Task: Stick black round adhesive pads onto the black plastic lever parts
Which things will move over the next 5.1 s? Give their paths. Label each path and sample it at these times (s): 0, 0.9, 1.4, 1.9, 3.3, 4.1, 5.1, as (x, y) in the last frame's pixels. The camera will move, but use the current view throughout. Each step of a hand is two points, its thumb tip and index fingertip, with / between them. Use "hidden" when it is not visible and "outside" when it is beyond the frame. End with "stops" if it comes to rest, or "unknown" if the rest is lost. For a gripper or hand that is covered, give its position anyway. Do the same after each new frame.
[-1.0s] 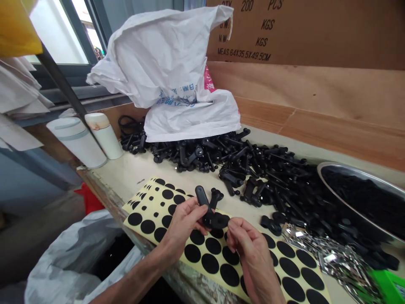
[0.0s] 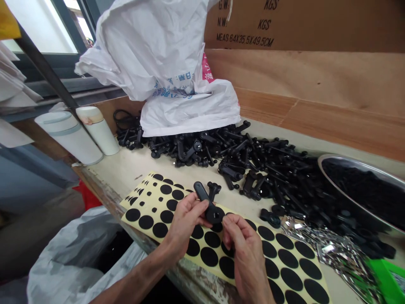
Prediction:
right hand: (226, 215)/(225, 231) (223, 213)/(223, 227) (224, 213)/(223, 228) (224, 212)/(224, 228) (224, 212)/(223, 226) (222, 211)/(222, 224) (230, 213)/(225, 211)

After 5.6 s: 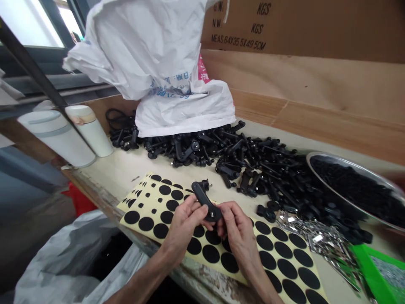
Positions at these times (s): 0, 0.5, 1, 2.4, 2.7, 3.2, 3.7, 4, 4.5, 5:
black plastic lever part: (205, 202) (167, 223) hidden hidden hidden hidden hidden hidden hidden hidden
black plastic lever part: (205, 186) (205, 186) (205, 186) (205, 186) (205, 186) (205, 186) (205, 186) (205, 186) (217, 185) (209, 200)
black round adhesive pad: (213, 214) (172, 237) hidden hidden hidden hidden hidden hidden hidden hidden
black round adhesive pad: (132, 217) (132, 217) (132, 217) (132, 217) (135, 208) (128, 216) (167, 210) (203, 210) (214, 210) (225, 209)
left hand: (210, 204)/(213, 199) (165, 238)/(171, 211) (120, 232)/(132, 224) (139, 208)/(147, 200) (136, 210)/(148, 201) (128, 204)/(140, 199) (165, 206)/(166, 210) (195, 206)/(198, 210) (217, 186)/(224, 187) (218, 204)/(221, 201)
right hand: (221, 207)/(215, 214) (184, 236)/(177, 230) (142, 219)/(141, 221) (152, 209)/(151, 205) (148, 211)/(146, 214) (145, 217)/(145, 222) (185, 206)/(187, 199) (212, 213)/(212, 220) (260, 211)/(262, 205) (232, 217)/(243, 199)

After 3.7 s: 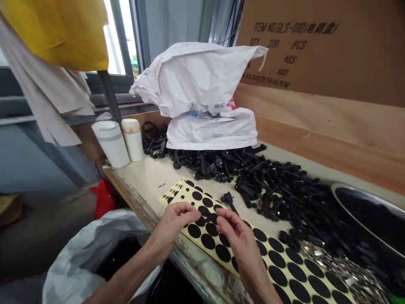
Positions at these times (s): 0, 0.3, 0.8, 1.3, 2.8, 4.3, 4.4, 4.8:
black plastic lever part: (230, 203) (230, 203) (243, 202) (237, 215) (237, 218) (238, 224) (232, 219) (230, 222)
black round adhesive pad: (208, 216) (240, 222) (250, 224) (260, 226) (251, 230) (260, 235) (252, 231) (247, 235)
left hand: (201, 213)/(200, 217) (228, 217)/(229, 223) (245, 202)/(251, 204) (249, 220)/(249, 218) (243, 220)/(244, 214) (248, 232)/(242, 220) (246, 228)/(242, 219) (238, 229)/(238, 223)
right hand: (220, 216)/(218, 210) (245, 227)/(243, 235) (292, 233)/(292, 229) (262, 235)/(272, 220) (256, 229)/(255, 242) (269, 242)/(256, 227) (270, 236)/(257, 224) (252, 231)/(245, 233)

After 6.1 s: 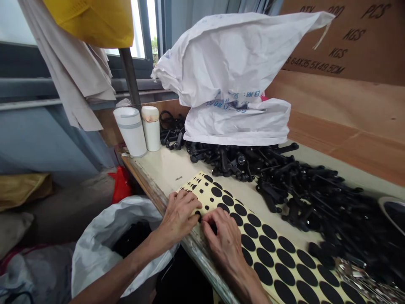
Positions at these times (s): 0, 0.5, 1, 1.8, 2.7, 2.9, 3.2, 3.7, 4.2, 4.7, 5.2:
black plastic lever part: (269, 201) (269, 201) (269, 201) (269, 201) (269, 201) (269, 201) (269, 201) (278, 200) (276, 217) (262, 220) (264, 221)
black round adhesive pad: (197, 216) (200, 216) (196, 225) (246, 217) (253, 218) (271, 227) (288, 236) (358, 250) (320, 244) (290, 239) (281, 239)
yellow sheet of black round pads: (259, 247) (259, 247) (259, 247) (282, 261) stops
left hand: (195, 213)/(201, 211) (197, 215)/(200, 214) (190, 214)/(200, 212) (244, 214)/(240, 217) (249, 211)/(245, 214) (275, 224)/(272, 226) (292, 232)/(290, 237) (286, 206)/(292, 209) (305, 220)/(301, 221) (286, 220)/(280, 225) (289, 221)/(282, 226)
right hand: (207, 221)/(206, 226) (211, 222)/(209, 224) (204, 232)/(201, 236) (276, 225)/(268, 212) (282, 231)/(273, 224) (291, 235)/(282, 238) (308, 247)/(306, 256) (380, 267)/(380, 270) (313, 243)/(326, 226) (316, 248)/(311, 264) (303, 245)/(294, 253)

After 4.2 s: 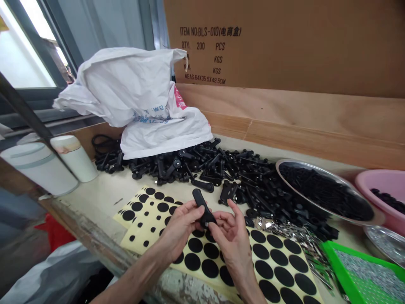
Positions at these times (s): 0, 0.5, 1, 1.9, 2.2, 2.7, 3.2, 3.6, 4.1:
black plastic lever part: (203, 208) (195, 215) (196, 215) (194, 215) (192, 218) (190, 219) (185, 225) (184, 226) hidden
black round adhesive pad: (221, 218) (205, 223) (200, 226) (199, 226) (200, 227) (198, 231) (189, 240) (188, 241) hidden
left hand: (204, 204)/(206, 205) (195, 209)/(197, 214) (196, 209)/(198, 215) (197, 215)/(197, 214) (200, 223)/(195, 215) (196, 222)/(194, 216) (190, 227)/(188, 222) (193, 229)/(189, 221) (86, 253)/(91, 241)
right hand: (212, 220)/(227, 201) (216, 223)/(217, 238) (209, 225)/(209, 234) (208, 225)/(208, 235) (211, 232)/(206, 234) (213, 220)/(206, 227) (197, 231)/(193, 233) (191, 231)/(192, 238) (192, 235)/(188, 238)

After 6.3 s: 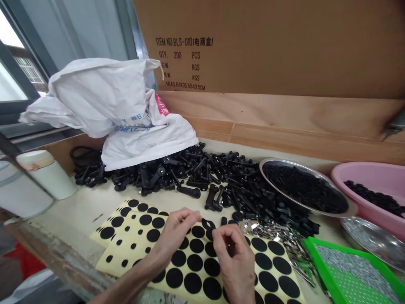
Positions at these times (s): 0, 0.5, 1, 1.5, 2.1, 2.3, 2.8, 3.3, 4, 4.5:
black plastic lever part: (189, 192) (187, 202) (190, 229) (182, 227) stops
black round adhesive pad: (208, 225) (224, 220) (209, 227) (193, 235) (193, 237) (192, 236) stops
left hand: (198, 211)/(202, 218) (187, 200)/(190, 199) (194, 238)/(193, 242) (179, 219)/(183, 222) (178, 215)/(183, 221) (179, 215)/(184, 221) (182, 215)/(185, 223) (182, 215)/(186, 221) (181, 216)/(187, 219) (186, 222)/(186, 219)
right hand: (217, 229)/(217, 240) (223, 225)/(225, 218) (198, 234)/(212, 210) (201, 233)/(202, 247) (202, 236)/(203, 249) (200, 235)/(201, 249) (198, 234)/(200, 249) (199, 232)/(201, 248) (198, 232)/(199, 248) (197, 232)/(198, 245)

